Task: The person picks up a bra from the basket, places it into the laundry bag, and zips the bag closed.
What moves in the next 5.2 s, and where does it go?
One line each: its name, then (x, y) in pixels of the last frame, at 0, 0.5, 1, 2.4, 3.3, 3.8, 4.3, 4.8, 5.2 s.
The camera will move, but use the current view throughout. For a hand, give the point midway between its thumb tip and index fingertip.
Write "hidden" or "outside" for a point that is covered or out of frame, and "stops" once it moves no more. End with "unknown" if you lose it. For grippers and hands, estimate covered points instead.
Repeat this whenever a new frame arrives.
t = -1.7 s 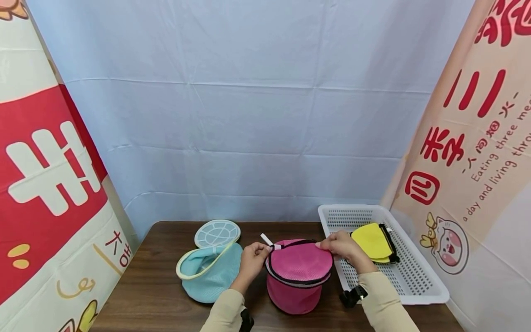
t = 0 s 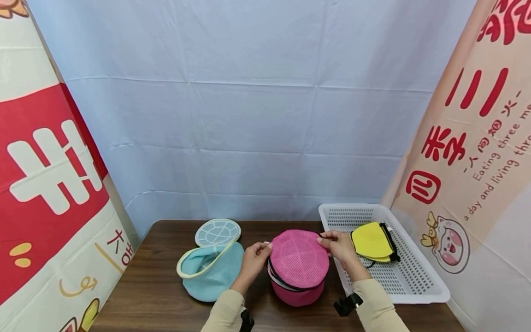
left hand: (277, 248) (278, 249) (277, 249) (278, 249) (281, 240) (288, 234) (290, 235) stops

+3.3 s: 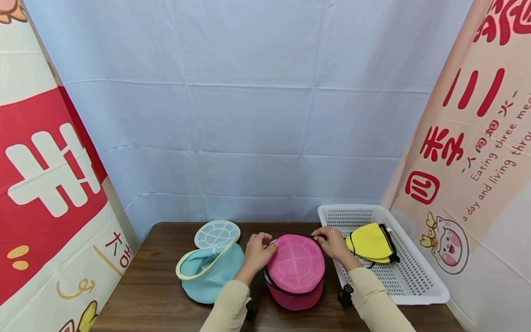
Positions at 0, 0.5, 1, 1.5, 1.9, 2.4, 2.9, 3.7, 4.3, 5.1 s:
left hand: (280, 241) (286, 235) (289, 236) (290, 236) (289, 240) (288, 240) (286, 239) (281, 238) (275, 239) (276, 241)
right hand: (319, 236) (319, 235) (318, 235) (316, 235) (315, 236) (314, 237) (315, 238) (322, 242) (328, 249) (329, 250)

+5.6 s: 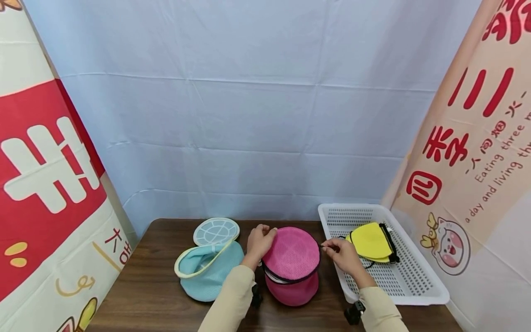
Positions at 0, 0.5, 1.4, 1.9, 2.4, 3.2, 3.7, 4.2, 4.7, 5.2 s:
left hand: (279, 228) (291, 226) (289, 238) (288, 238) (288, 239) (287, 239) (281, 237) (278, 240) stops
right hand: (329, 247) (328, 246) (325, 245) (325, 245) (326, 249) (328, 249) (331, 254) stops

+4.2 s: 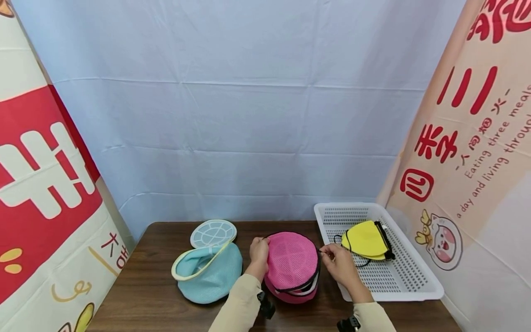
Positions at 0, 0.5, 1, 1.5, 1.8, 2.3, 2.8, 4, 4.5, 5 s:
left hand: (275, 240) (274, 239) (272, 240) (280, 229) (288, 231) (290, 232) (290, 237) (277, 236) (277, 238) (270, 239)
right hand: (328, 253) (329, 255) (329, 255) (330, 249) (327, 246) (324, 242) (323, 244) (327, 251) (329, 254) (329, 256)

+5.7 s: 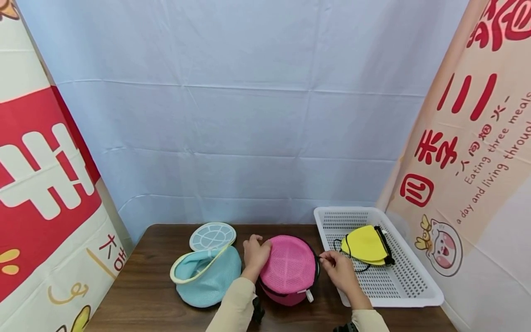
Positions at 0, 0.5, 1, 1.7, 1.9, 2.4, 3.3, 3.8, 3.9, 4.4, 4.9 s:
left hand: (272, 239) (285, 233) (290, 234) (288, 238) (287, 238) (282, 237) (283, 239) (279, 239) stops
right hand: (327, 258) (328, 253) (324, 248) (321, 250) (321, 251) (323, 255) (330, 255) (332, 258) stops

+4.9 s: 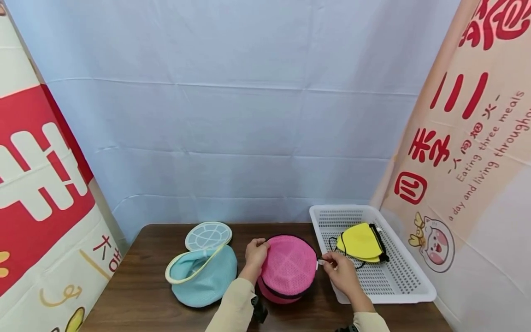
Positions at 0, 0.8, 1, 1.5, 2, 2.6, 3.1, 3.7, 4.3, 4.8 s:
left hand: (273, 241) (266, 244) (261, 244) (248, 246) (230, 250) (210, 253) (197, 256) (182, 259) (177, 266) (176, 267)
right hand: (329, 260) (339, 253) (343, 250) (351, 245) (358, 240) (364, 240) (374, 242) (384, 248) (383, 253) (379, 251)

